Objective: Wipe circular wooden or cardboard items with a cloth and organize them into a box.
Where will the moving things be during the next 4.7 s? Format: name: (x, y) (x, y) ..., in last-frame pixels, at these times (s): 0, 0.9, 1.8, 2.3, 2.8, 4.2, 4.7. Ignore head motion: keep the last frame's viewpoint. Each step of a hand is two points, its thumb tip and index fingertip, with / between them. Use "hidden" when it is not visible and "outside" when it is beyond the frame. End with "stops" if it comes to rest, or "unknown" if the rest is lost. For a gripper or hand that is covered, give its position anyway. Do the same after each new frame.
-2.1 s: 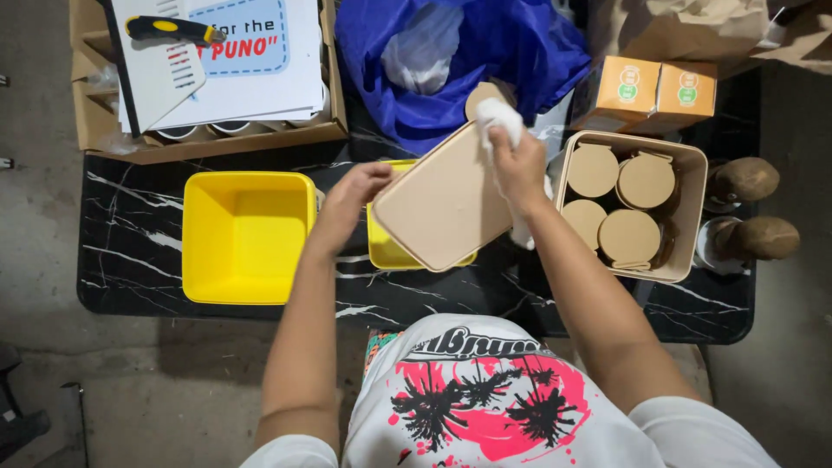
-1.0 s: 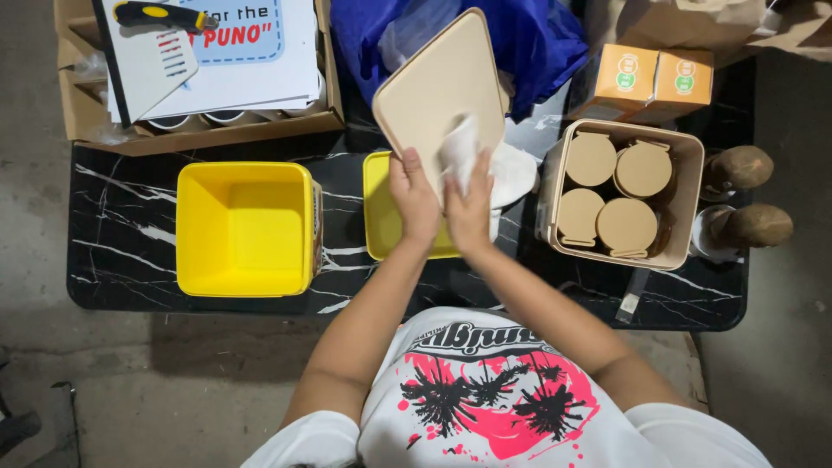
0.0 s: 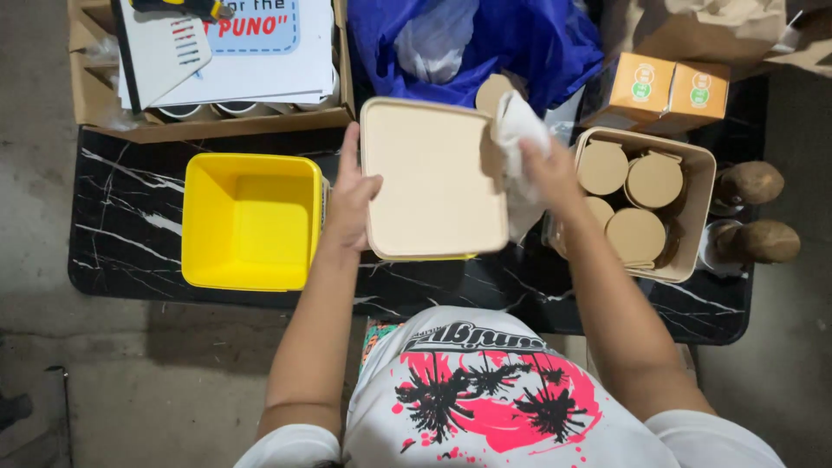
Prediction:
beige square lid: (433, 178) (422, 135) (630, 207) (631, 213) (621, 212) (628, 192) (618, 202)
white cloth: (520, 149) (507, 175) (476, 203) stops
left hand: (382, 180)/(361, 126) (397, 185)/(371, 128) (571, 191)/(566, 158) (599, 126)/(589, 119) (609, 107)/(593, 130) (562, 197)/(552, 186) (626, 107)/(604, 116)
right hand: (520, 143)/(512, 142) (467, 189)/(470, 181) (703, 231)/(711, 223) (732, 151)/(725, 164) (706, 119)/(692, 145) (712, 204)/(687, 221) (700, 115)/(686, 137)

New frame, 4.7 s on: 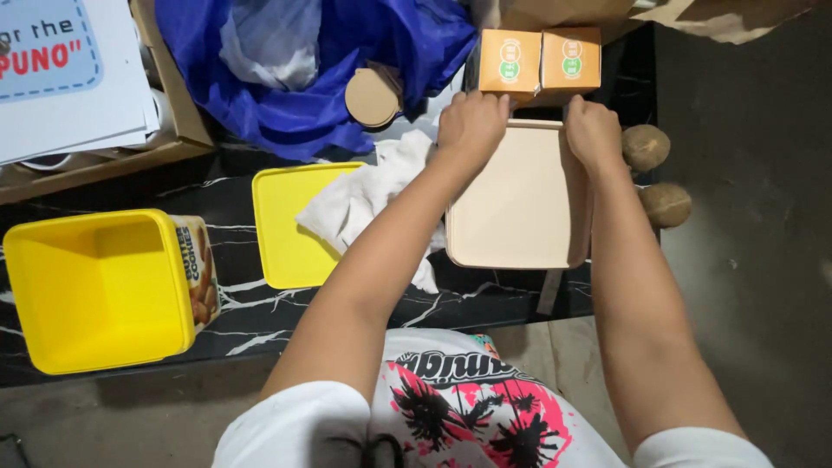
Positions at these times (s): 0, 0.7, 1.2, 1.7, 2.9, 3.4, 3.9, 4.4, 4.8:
beige square lid: (517, 195) (525, 177) (533, 183) (536, 193) outside outside outside outside outside
beige cookie tub: (517, 202) (517, 202) (517, 202) (538, 195) outside outside outside (24, 311) (24, 311)
yellow plastic tub: (107, 290) (107, 290) (107, 290) (107, 290) (107, 290) (107, 290) (107, 290) (64, 385) (421, 191)
yellow square lid: (302, 226) (302, 226) (302, 226) (302, 226) (302, 226) (302, 226) (302, 226) (302, 226) (295, 271)
left hand: (502, 98)/(485, 108) (525, 187)/(532, 154) (527, 245)/(538, 205) (483, 228)/(466, 226) outside (10, 402)/outside (9, 425)/(25, 410) outside (247, 283)/(233, 273)
right hand: (579, 94)/(573, 116) (555, 152)/(574, 127) (540, 224)/(554, 193) (599, 205)/(600, 207) outside outside outside (152, 299)/(176, 286) (500, 202)/(496, 204)

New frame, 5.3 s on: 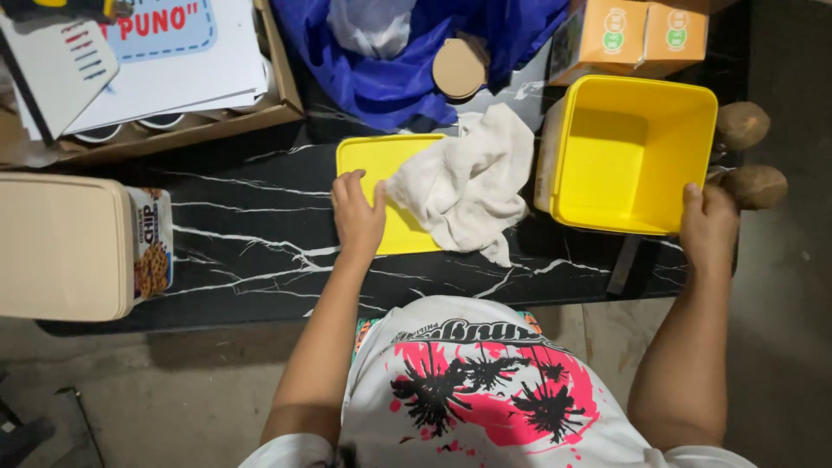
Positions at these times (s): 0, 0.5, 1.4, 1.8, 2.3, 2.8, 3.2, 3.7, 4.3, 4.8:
yellow square lid: (390, 195) (387, 194) (390, 211) (388, 190) (449, 185) (393, 208) (382, 204) (376, 235) (383, 209) (380, 213)
white cloth: (468, 182) (484, 172) (473, 178) (481, 169) (496, 148) (456, 162) (478, 168) (434, 174) (473, 173) (496, 156)
left hand: (381, 186)/(362, 171) (448, 186)/(455, 168) (350, 209)/(341, 194) (334, 191)/(325, 177) (419, 237)/(411, 212) (332, 217)/(321, 191) (341, 222)/(327, 203) (350, 230)/(336, 211) (340, 226)/(327, 206) (338, 241)/(318, 222)
right hand: (693, 184)/(691, 199) (454, 215)/(460, 164) (396, 185)/(386, 164) (496, 136)/(488, 132) (480, 145)/(481, 127) (499, 143)/(469, 138) (460, 198)/(460, 180) (362, 187)/(345, 161) (452, 195)/(440, 174) (474, 167)/(484, 157)

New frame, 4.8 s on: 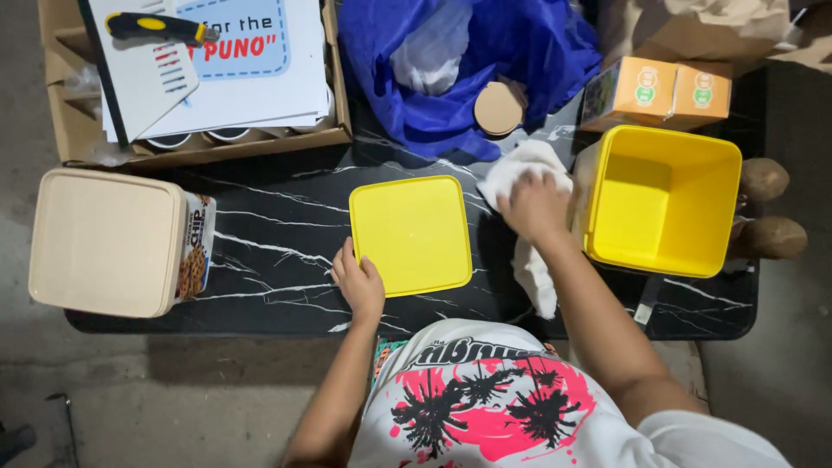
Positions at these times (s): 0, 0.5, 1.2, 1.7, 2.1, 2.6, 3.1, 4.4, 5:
yellow square lid: (411, 235) (423, 245) (395, 245) stops
white cloth: (526, 189) (531, 236) (517, 203) (514, 191) (512, 219) (511, 190) (503, 203) (513, 226) (510, 219)
round brown tabbed disc: (499, 108) (503, 110) (451, 173) (486, 205) (497, 191) (509, 197) (429, 189) (368, 228) (368, 228)
round brown tabbed disc: hidden hidden (489, 112) (489, 112) (489, 112) (489, 112) (489, 112) (495, 119) (496, 189)
left hand: (366, 260)/(348, 240) (381, 256)/(367, 236) (440, 177)/(439, 172) (487, 199)/(484, 191) (474, 193)/(473, 179) (502, 207)/(498, 212) (408, 176)/(411, 172) (496, 146)/(469, 96) (490, 200)/(487, 171)
right hand: (504, 198)/(515, 189) (487, 135)/(522, 83) (521, 193)/(526, 171) (497, 178)/(515, 153) (546, 159)/(518, 153) (538, 156)/(531, 168) (489, 209)/(490, 200) (558, 202)/(553, 190) (527, 151)/(513, 153)

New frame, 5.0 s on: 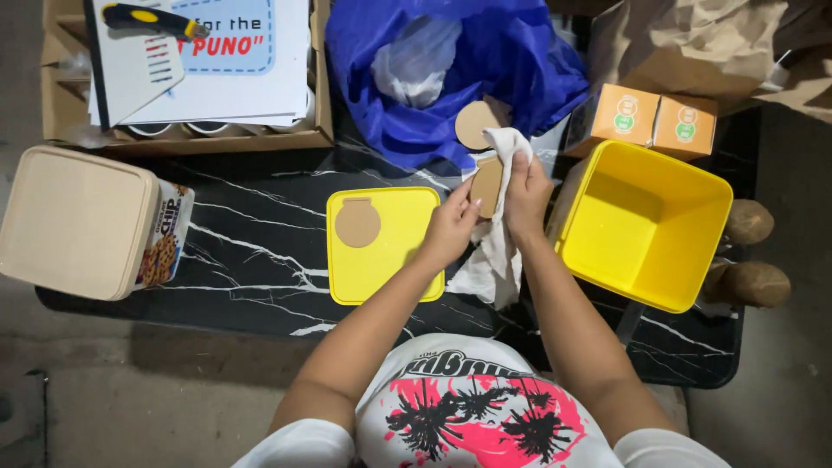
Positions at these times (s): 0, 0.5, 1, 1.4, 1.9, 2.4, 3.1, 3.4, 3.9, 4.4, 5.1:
white cloth: (501, 221) (488, 227) (491, 214) (485, 216) (504, 213) (496, 216) (513, 222) (524, 209) (502, 178) (496, 182) (509, 195)
round brown tabbed disc: (486, 187) (489, 183) (480, 208) (420, 205) (344, 201) (358, 210) (351, 212) stops
round brown tabbed disc: (480, 124) (480, 124) (480, 124) (480, 124) (480, 124) (480, 124) (480, 124) (480, 122) (478, 178) (486, 188) (495, 198)
left hand: (481, 200)/(480, 172) (478, 209)/(475, 183) (469, 186)/(487, 184) (463, 195)/(478, 182) (375, 197)/(338, 184) (382, 226)/(346, 177) (470, 156)/(454, 120) (480, 142)/(459, 112) (488, 176)/(485, 165) (487, 196)/(481, 193) (478, 193)/(491, 198)
right hand: (520, 155)/(507, 157) (516, 155)/(498, 161) (487, 196)/(487, 173) (481, 198)/(484, 173) (544, 172)/(529, 164) (543, 176)/(527, 169) (554, 185)/(541, 193) (588, 191)/(558, 182) (499, 153)/(518, 126) (508, 153)/(506, 138) (521, 153)/(520, 157)

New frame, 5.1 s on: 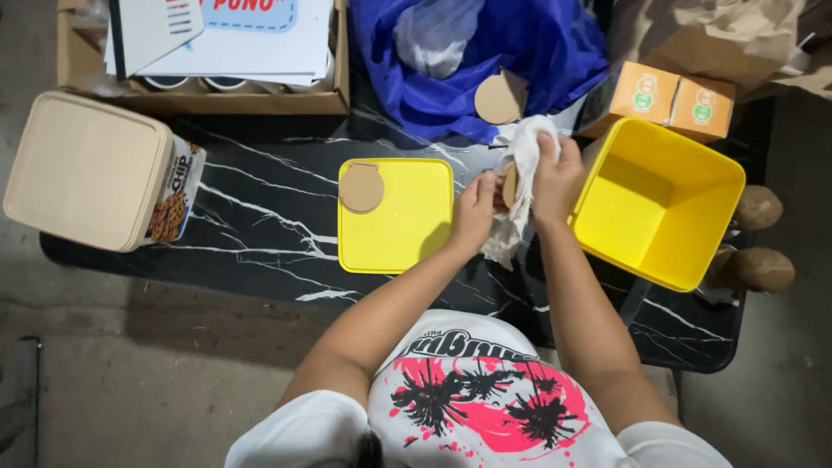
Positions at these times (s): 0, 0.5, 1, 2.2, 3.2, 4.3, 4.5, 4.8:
white cloth: (523, 182) (529, 177) (526, 183) (521, 152) (518, 183) (562, 168) (562, 166) (559, 175)
round brown tabbed disc: (508, 185) (371, 179) (362, 183) (362, 183) (362, 183) hidden hidden hidden
round brown tabbed disc: (501, 97) (501, 97) (501, 97) (506, 162) (506, 154) (366, 183) (369, 175) (361, 183)
left hand: (491, 178)/(504, 184) (353, 172)/(356, 161) (415, 139)/(413, 122) (507, 176)/(505, 162) (504, 157)/(503, 137) (359, 202)/(346, 185) (386, 170)/(381, 158) (499, 117)/(489, 95)
right hand: (539, 139)/(537, 144) (572, 143)/(564, 147) (588, 166)/(565, 153) (525, 133)/(527, 129) (523, 158)/(523, 148) (616, 135)/(609, 127) (626, 138)/(595, 130) (622, 157)/(594, 146)

